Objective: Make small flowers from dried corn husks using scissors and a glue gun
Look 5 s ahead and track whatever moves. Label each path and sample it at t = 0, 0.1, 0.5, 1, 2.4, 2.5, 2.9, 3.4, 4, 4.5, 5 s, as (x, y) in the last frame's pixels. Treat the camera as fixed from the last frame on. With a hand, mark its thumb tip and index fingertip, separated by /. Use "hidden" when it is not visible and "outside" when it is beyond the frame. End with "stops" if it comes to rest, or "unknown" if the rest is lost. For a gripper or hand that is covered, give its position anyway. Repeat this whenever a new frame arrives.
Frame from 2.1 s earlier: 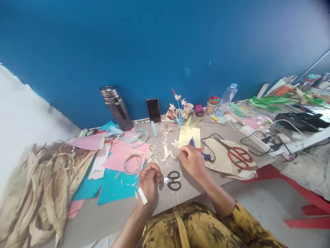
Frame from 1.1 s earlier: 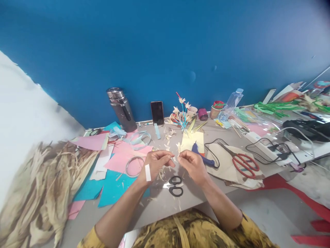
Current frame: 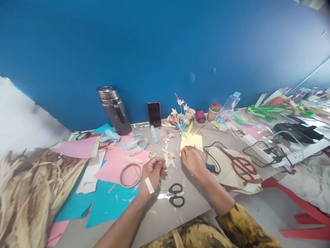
white tape strip: (150, 185) (150, 186) (154, 187) (150, 185) (165, 166) (166, 167) (167, 170) (167, 169) (168, 161) (168, 164) (165, 164)
small corn husk flower piece: (180, 153) hidden hidden hidden (166, 170) (167, 171) (167, 174) (168, 171) (170, 167) (169, 169) (165, 170)
left hand: (163, 161)/(164, 162) (162, 161)/(164, 162) (157, 159)/(160, 162) (161, 159)/(158, 166) (163, 168)/(162, 175) (164, 169)/(162, 177) (165, 170)/(162, 178) (163, 162)/(167, 174) (164, 163)/(166, 168) (166, 167)/(165, 173) (163, 165)/(164, 168)
right hand: (184, 151)/(183, 154) (185, 151)/(183, 154) (158, 191)/(164, 183) (159, 187)/(154, 184) (168, 164)/(168, 169) (168, 166)/(169, 171) (171, 170)/(169, 173) (170, 164)/(171, 167) (171, 157)/(172, 161) (169, 158)/(164, 159) (165, 163)/(167, 165)

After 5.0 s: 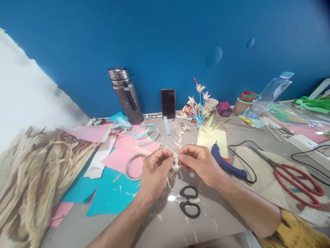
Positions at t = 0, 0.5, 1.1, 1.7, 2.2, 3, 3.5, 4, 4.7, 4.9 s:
left hand: (174, 159)/(175, 163) (175, 160)/(173, 163) (173, 165)/(172, 166) stops
right hand: (176, 157)/(179, 161) (177, 160)/(178, 165) (179, 163)/(178, 167) stops

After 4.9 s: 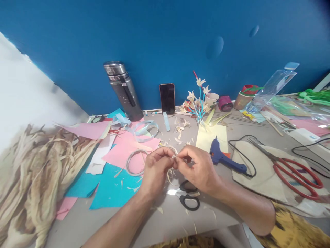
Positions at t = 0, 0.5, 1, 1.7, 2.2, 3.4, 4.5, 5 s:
white tape strip: (174, 157) hidden hidden hidden hidden (177, 155) (176, 159) (183, 165)
left hand: (174, 162)/(174, 159) (175, 161)/(174, 161) (176, 160)/(174, 161) (176, 160)/(174, 160) (176, 161)/(174, 161) (178, 156)/(174, 155) (175, 152)/(171, 155) (180, 159)/(174, 152)
right hand: (180, 159)/(179, 163) (180, 159)/(180, 164) (179, 159)/(180, 163) (180, 158)/(180, 164) (180, 158)/(181, 164) (180, 154)/(179, 159) (180, 147)/(177, 155) (181, 152)/(179, 146)

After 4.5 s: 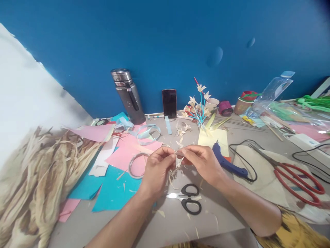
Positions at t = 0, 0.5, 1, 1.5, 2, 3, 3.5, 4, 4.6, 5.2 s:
white tape strip: (178, 162) (185, 168) (186, 172) (187, 174) (187, 175) (188, 176) (187, 176) (188, 176) (183, 160) (181, 164)
small corn husk flower piece: (179, 164) (182, 159) (182, 163) (183, 166) (184, 166) (185, 167) (185, 168) (185, 168) (182, 159) (181, 165)
left hand: (177, 155)/(174, 158) (183, 162)/(177, 155) (184, 165)/(176, 153) (186, 168)/(177, 157) (186, 168)/(177, 161) (186, 170)/(178, 163) (186, 170)/(177, 164) (186, 171)/(177, 164) (179, 159)/(175, 163) (177, 161)/(181, 164)
right hand: (182, 151)/(179, 158) (184, 155)/(181, 149) (185, 163)/(180, 153) (188, 166)/(182, 152) (189, 165)/(184, 153) (188, 168)/(185, 160) (188, 168)/(185, 161) (189, 169)/(186, 161) (185, 157)/(191, 152) (186, 159)/(190, 160)

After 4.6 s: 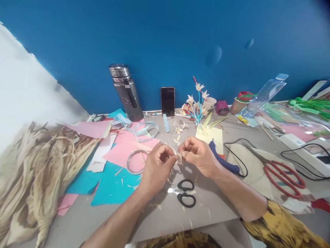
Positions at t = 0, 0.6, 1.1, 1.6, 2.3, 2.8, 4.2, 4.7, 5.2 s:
small corn husk flower piece: (179, 156) (178, 162) (177, 163) (176, 162) (178, 160) (177, 161) (176, 165) (176, 165) (177, 162)
left hand: (176, 157)/(172, 160) (174, 158)/(177, 161) (173, 160)/(177, 163) (173, 159)/(176, 162) (175, 157)/(176, 160) (173, 160)/(175, 163) (175, 160)/(174, 164) (172, 166)/(173, 169) (173, 162)/(175, 164)
right hand: (182, 155)/(187, 150) (182, 157)/(186, 158) (181, 159)/(185, 159) (179, 156)/(186, 156) (180, 154)/(184, 152) (179, 157)/(182, 156) (181, 158)/(179, 158) (182, 163)/(179, 163) (181, 160)/(182, 158)

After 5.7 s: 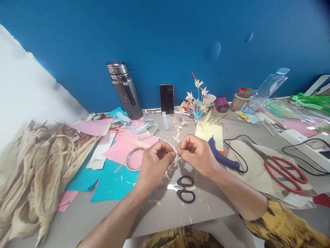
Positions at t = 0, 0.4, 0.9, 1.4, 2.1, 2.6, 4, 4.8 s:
left hand: (176, 153)/(172, 155) (174, 155)/(178, 155) (173, 155)/(176, 157) (174, 155)/(177, 156) (174, 155)/(178, 157) (174, 155)/(177, 157) (170, 157)/(176, 159) (171, 152)/(172, 156)
right hand: (179, 153)/(184, 151) (180, 152)/(184, 153) (180, 154)/(184, 156) (181, 155)/(184, 155) (181, 156)/(183, 156) (181, 155)/(184, 155) (179, 157)/(183, 158) (179, 154)/(186, 154)

